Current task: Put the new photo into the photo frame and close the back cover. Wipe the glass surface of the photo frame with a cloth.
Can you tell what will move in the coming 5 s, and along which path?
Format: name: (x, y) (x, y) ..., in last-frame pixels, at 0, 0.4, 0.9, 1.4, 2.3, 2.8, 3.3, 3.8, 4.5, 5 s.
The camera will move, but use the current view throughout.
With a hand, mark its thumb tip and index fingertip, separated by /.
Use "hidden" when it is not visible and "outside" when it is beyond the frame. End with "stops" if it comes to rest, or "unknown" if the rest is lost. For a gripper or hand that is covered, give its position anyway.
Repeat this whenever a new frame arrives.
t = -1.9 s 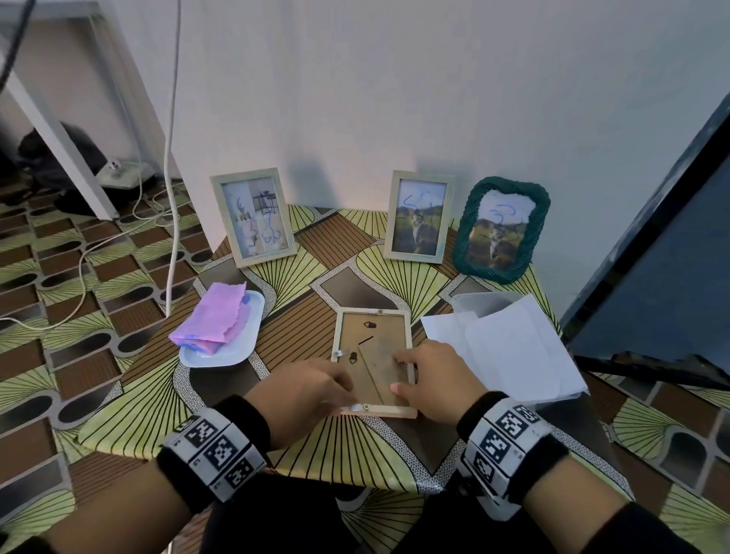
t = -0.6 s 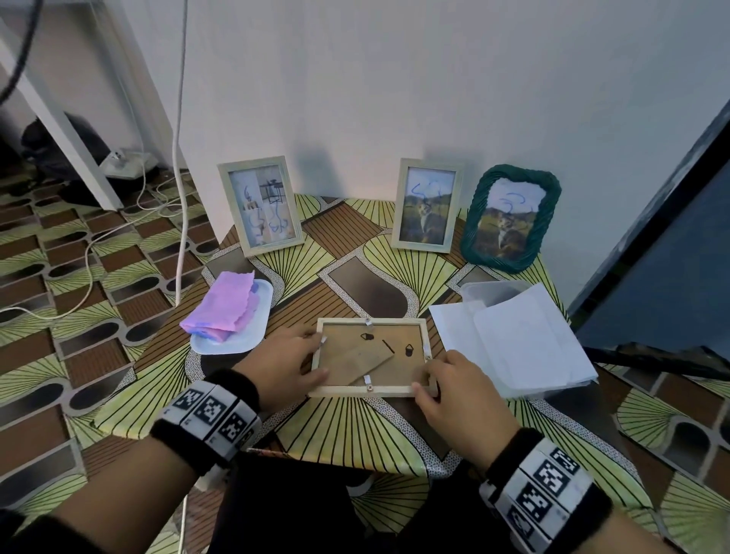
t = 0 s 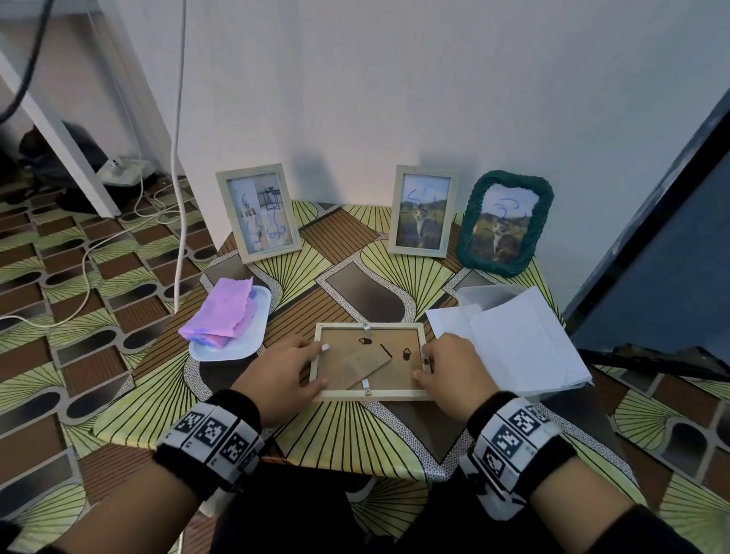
pale wooden photo frame with coffee collage picture: (371, 361) (371, 362) (370, 362) (370, 361) (372, 359) (365, 335) (352, 363) (351, 369) stops
left hand: (329, 374)/(327, 336) (328, 375)/(329, 343) (329, 375)/(327, 342) (330, 377)/(326, 342) (341, 392)/(347, 355) (320, 327)/(330, 329) (305, 367)/(318, 360) (310, 390)/(319, 352) (224, 343)/(238, 307) (212, 326)/(234, 305)
right hand: (415, 364)/(424, 373) (413, 367)/(414, 360) (416, 366)/(422, 368) (420, 367)/(411, 356) (415, 358)/(416, 378) (440, 311)/(409, 309) (404, 301)/(395, 309) (397, 327)/(378, 331) (388, 365)/(380, 334) (389, 367)/(385, 333)

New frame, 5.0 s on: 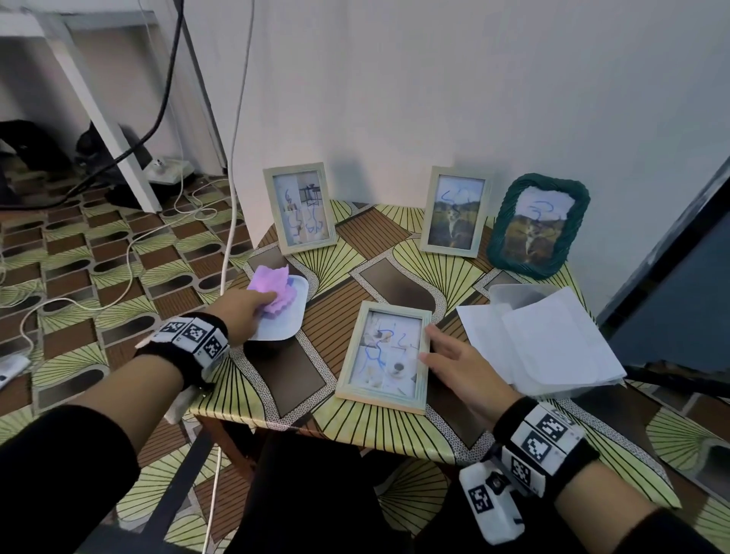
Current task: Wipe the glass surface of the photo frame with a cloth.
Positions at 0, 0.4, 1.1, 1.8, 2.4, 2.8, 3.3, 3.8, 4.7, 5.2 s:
pink-purple cloth: (269, 289) (348, 279) (394, 352) (392, 350) (397, 326) (392, 328) (389, 323) (380, 331) (401, 380) (402, 352)
left hand: (256, 308)/(276, 291) (334, 298)/(351, 279) (364, 336)/(364, 294) (373, 407)/(358, 326) (377, 404)/(360, 317) stops
right hand: (422, 354)/(419, 322) (433, 339)/(425, 323) (417, 331)/(414, 331) (378, 373)/(391, 338) (391, 345)/(389, 319) (393, 354)/(382, 317) (404, 333)/(377, 313) (395, 353)/(379, 341) (432, 396)/(409, 405) (425, 366)/(398, 363)

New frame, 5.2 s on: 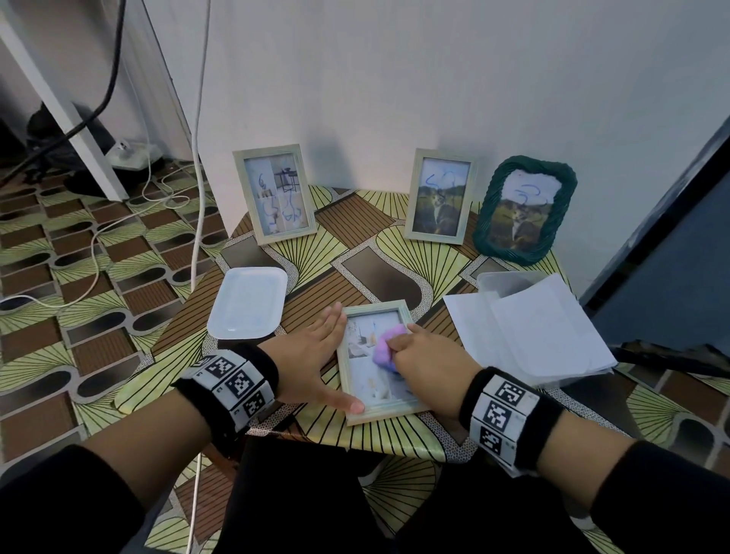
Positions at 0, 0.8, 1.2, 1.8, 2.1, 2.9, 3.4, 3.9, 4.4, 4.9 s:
pink-purple cloth: (389, 347) (393, 279) (367, 320) (366, 358) (377, 390) (383, 319) (364, 325) (356, 345) (389, 389) (391, 353)
right hand: (412, 361)/(384, 358) (415, 290)/(385, 270) (384, 325)/(374, 319) (376, 353)/(352, 352) (406, 392)/(376, 402) (403, 323)/(385, 321) (383, 327)/(369, 326) (366, 343)/(356, 357) (421, 394)/(394, 406) (397, 358)/(389, 357)

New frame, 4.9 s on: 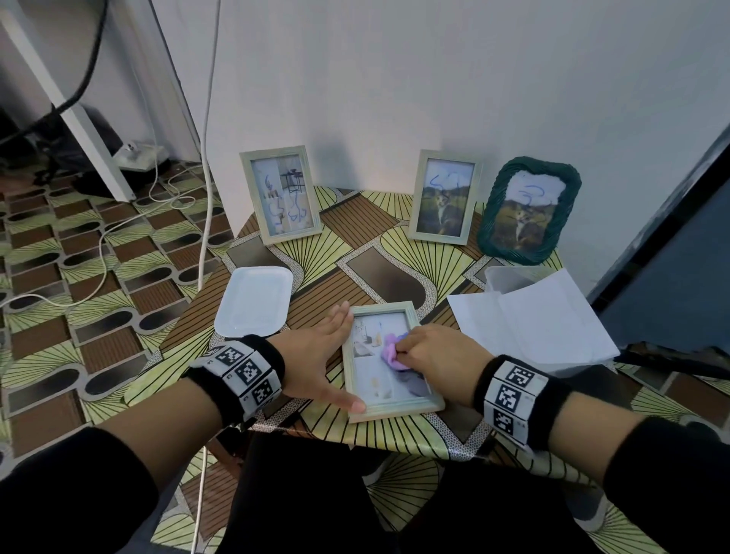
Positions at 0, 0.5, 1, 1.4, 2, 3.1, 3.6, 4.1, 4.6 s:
pink-purple cloth: (395, 352) (364, 333) (375, 386) (393, 385) (428, 376) (270, 279) (276, 279) (261, 285) (265, 286)
left hand: (361, 411)/(352, 311) (361, 410)/(356, 310) (358, 410)/(353, 310) (361, 407)/(362, 324) (430, 396)/(425, 371) (279, 285)/(262, 295) (304, 307)/(290, 293) (251, 297)/(254, 290) (283, 296)/(262, 267)
right hand: (400, 357)/(393, 356) (387, 353)/(374, 350) (402, 399)/(366, 398) (395, 364)/(384, 353) (461, 330)/(432, 340) (410, 355)/(419, 335) (421, 361)/(418, 336) (417, 351)/(412, 336) (418, 346)/(415, 322)

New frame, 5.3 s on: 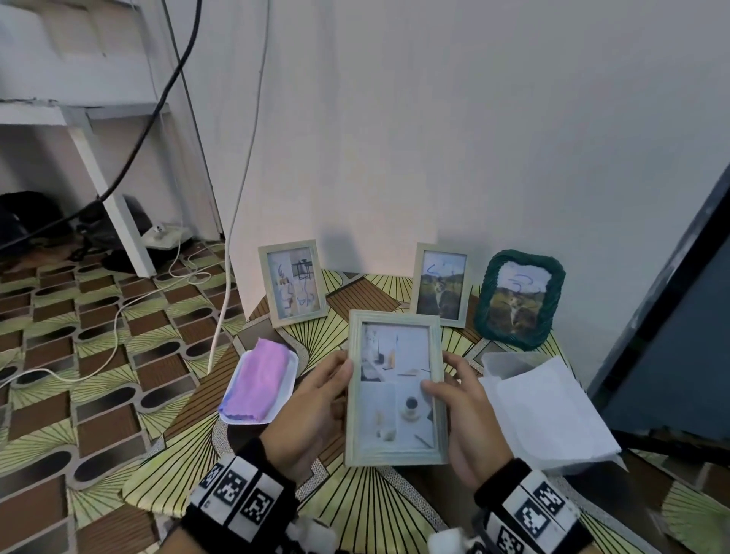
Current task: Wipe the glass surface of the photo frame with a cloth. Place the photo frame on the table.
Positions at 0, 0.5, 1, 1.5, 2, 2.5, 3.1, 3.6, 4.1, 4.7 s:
pale wooden photo frame with coffee collage picture: (396, 387) (390, 383) (380, 351) (371, 321) (365, 265) (364, 277) stops
pale wooden photo frame with scribbled furniture picture: (293, 282) (293, 282) (293, 282) (293, 282) (293, 282) (293, 282) (293, 282) (293, 282) (294, 281) (303, 249)
left hand: (353, 361)/(368, 361) (347, 347)/(358, 363) (340, 345)/(347, 330) (336, 322)/(339, 289) (343, 270)/(334, 240) (344, 286)/(333, 254) (342, 282)/(334, 257) (286, 291)/(271, 258) (274, 310)/(271, 272) (278, 272)/(266, 235)
right hand: (422, 387)/(427, 357) (410, 384)/(411, 362) (404, 335)/(406, 324) (394, 307)/(400, 290) (387, 255)/(386, 233) (381, 268)/(383, 246) (385, 244)/(397, 239) (340, 282)/(335, 270) (316, 286)/(318, 267) (337, 262)/(344, 241)

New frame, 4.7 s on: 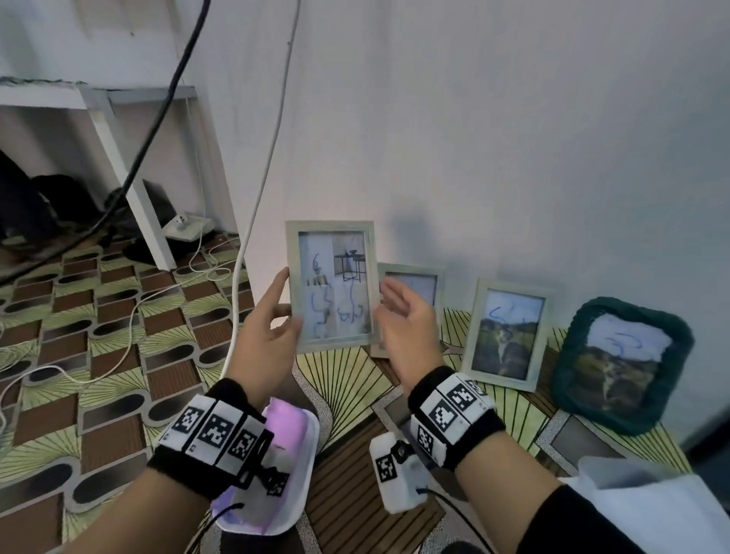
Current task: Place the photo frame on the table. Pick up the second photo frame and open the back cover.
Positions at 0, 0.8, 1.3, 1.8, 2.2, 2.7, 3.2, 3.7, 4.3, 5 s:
pale wooden photo frame with scribbled furniture picture: (333, 284) (481, 548) outside outside outside outside outside outside outside outside
left hand: (298, 319)/(286, 267) outside/(421, 520) outside outside outside outside/(438, 538) outside outside/(388, 537) (389, 536)/(374, 531) outside
right hand: (377, 308)/(388, 276) outside/(531, 535) outside outside outside outside/(445, 545) outside outside outside (468, 540)/(460, 499)

